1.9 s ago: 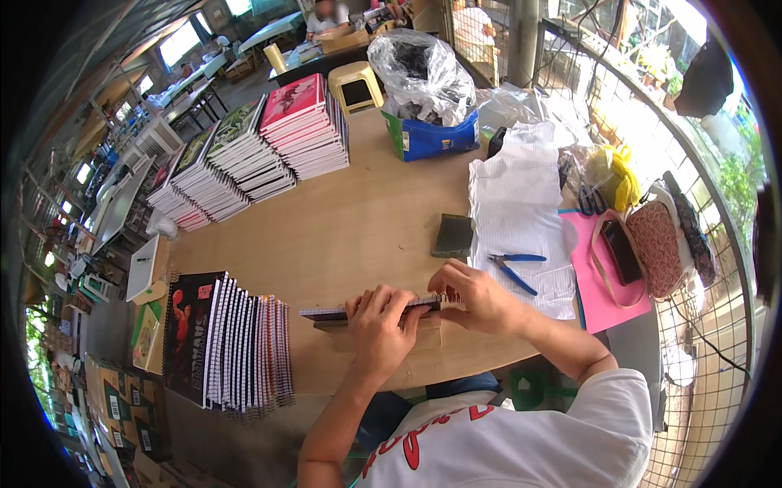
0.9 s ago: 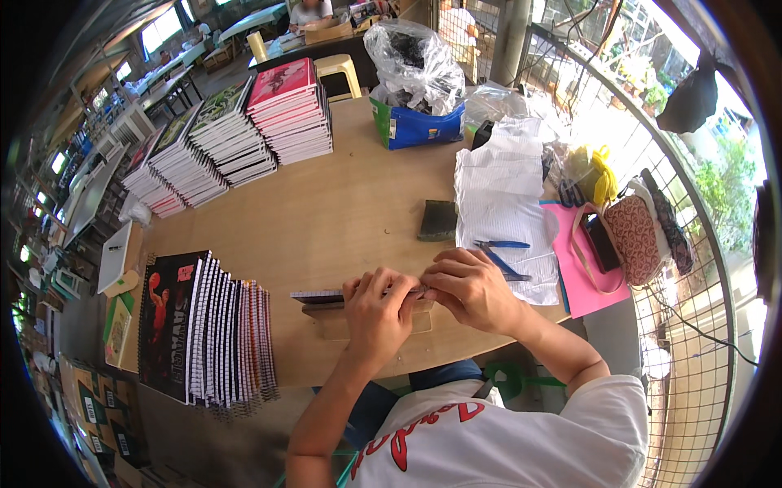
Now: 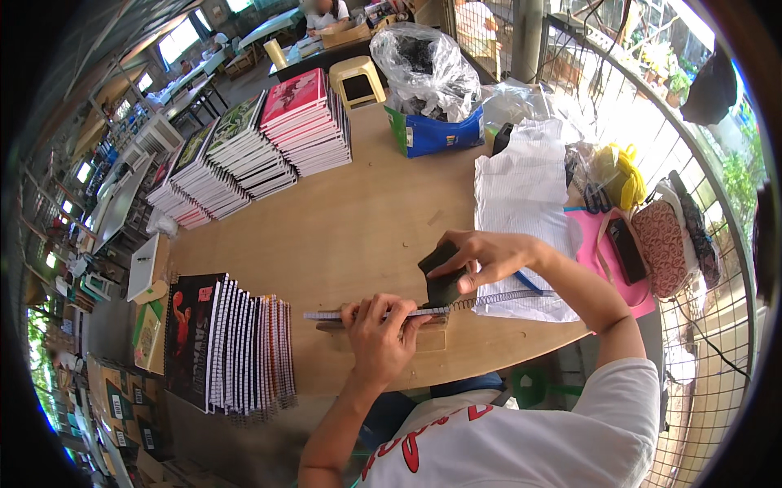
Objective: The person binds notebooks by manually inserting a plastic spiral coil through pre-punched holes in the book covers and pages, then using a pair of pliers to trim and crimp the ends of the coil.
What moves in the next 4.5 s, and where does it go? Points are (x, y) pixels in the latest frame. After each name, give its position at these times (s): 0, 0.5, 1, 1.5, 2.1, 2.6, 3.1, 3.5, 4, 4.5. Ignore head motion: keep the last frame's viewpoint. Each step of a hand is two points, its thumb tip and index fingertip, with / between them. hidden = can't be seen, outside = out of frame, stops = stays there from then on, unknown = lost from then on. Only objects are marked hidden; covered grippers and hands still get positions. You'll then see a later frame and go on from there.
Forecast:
black-covered notebook: (376, 317) (377, 318) (376, 318) (385, 319) (404, 311) (405, 311) (399, 313) (403, 312) stops
spiral binding coil: (477, 303) (472, 309) (444, 311) (448, 307) (440, 302) (446, 304) (428, 307) (419, 312) (418, 303) (421, 301)
dark green rubber pad: (442, 273) (449, 276) (433, 290) (422, 282) (416, 275) (409, 277) (376, 288) (368, 292) (381, 266) (381, 266)
blue-handled pliers: (524, 279) (524, 279) (524, 279) (524, 279) (524, 279) (524, 279) (524, 279) (524, 279) (524, 279) (529, 251)
left hand: (428, 313)/(410, 312) (427, 319)/(409, 317) (428, 319)/(398, 298) (414, 318)/(381, 312) (401, 313)/(360, 307) (402, 313)/(350, 295) (388, 310)/(338, 290) (347, 305)/(326, 296) (347, 311)/(326, 292) (347, 303)/(332, 296)
right hand: (453, 286)/(432, 274) (450, 287)/(439, 280) (435, 291)/(439, 279) (427, 291)/(428, 279) (416, 286)/(425, 282) (395, 282)/(397, 280) (376, 288)/(378, 284) (365, 282)/(376, 285) (442, 232)/(435, 209) (530, 258)/(537, 240)

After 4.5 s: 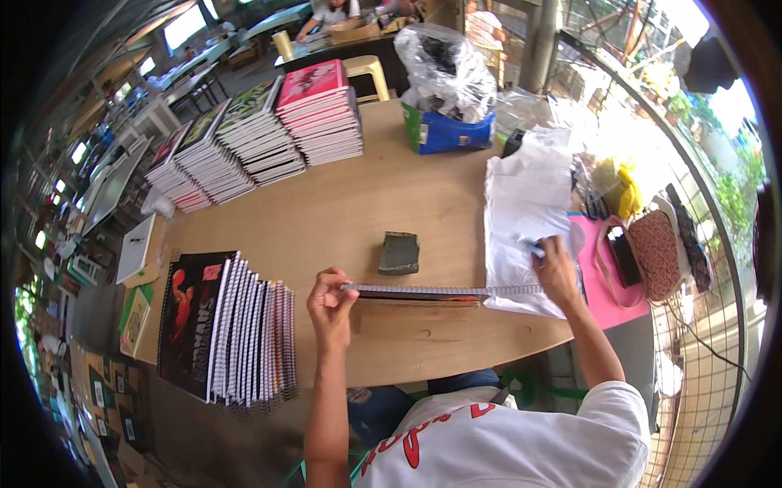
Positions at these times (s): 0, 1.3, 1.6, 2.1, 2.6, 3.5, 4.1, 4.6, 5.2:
black-covered notebook: (415, 296) (422, 295) (409, 294) (405, 291) (400, 285) (423, 267) (420, 298) (398, 324) (400, 322)
spiral binding coil: (436, 290) (446, 290) (454, 288) (461, 285) (464, 279) (435, 292) (438, 272) (417, 302) (421, 300)
blue-handled pliers: (535, 250) (511, 254) (524, 272) (532, 263) (528, 270) (477, 265) (515, 241) (499, 231) (472, 240)
left hand: (361, 290)/(345, 283) (435, 307)/(424, 269) (471, 301)/(475, 278) (481, 294)/(485, 270) (480, 285)/(485, 263) (413, 176)/(417, 170) (396, 253)/(386, 190) (369, 262)/(357, 204) (370, 262)/(360, 216)
right hand: (535, 257)/(541, 241) (515, 272)/(514, 229) (529, 261)/(519, 248) (515, 265)/(516, 256) (522, 258)/(525, 248) (420, 263)/(406, 259) (455, 252)/(460, 200) (440, 234)/(421, 191) (436, 243)/(428, 208)

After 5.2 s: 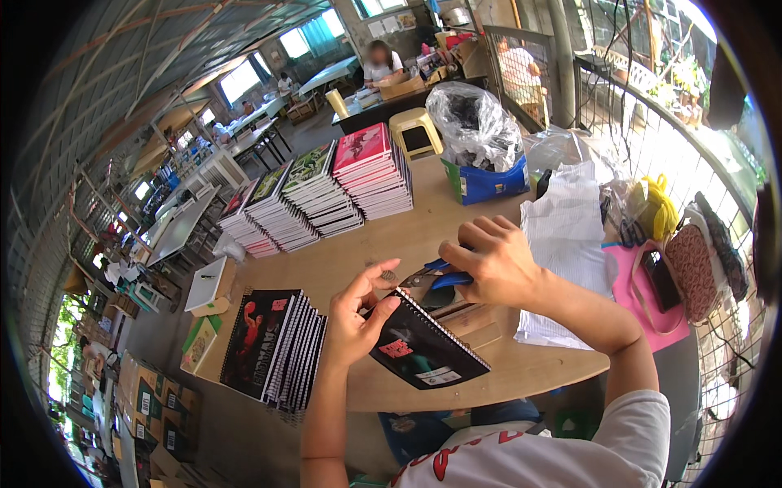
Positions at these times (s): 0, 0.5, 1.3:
black-covered notebook: (422, 345) (420, 350) (528, 290)
spiral binding coil: (440, 328) (442, 331) (577, 282)
blue-handled pliers: (436, 273) (432, 276) (593, 289)
left hand: (398, 297)/(392, 262) (396, 298)/(386, 266) (454, 121)/(456, 115)
right hand: (457, 283)/(444, 254) (453, 280)/(439, 257) (562, 301)/(574, 281)

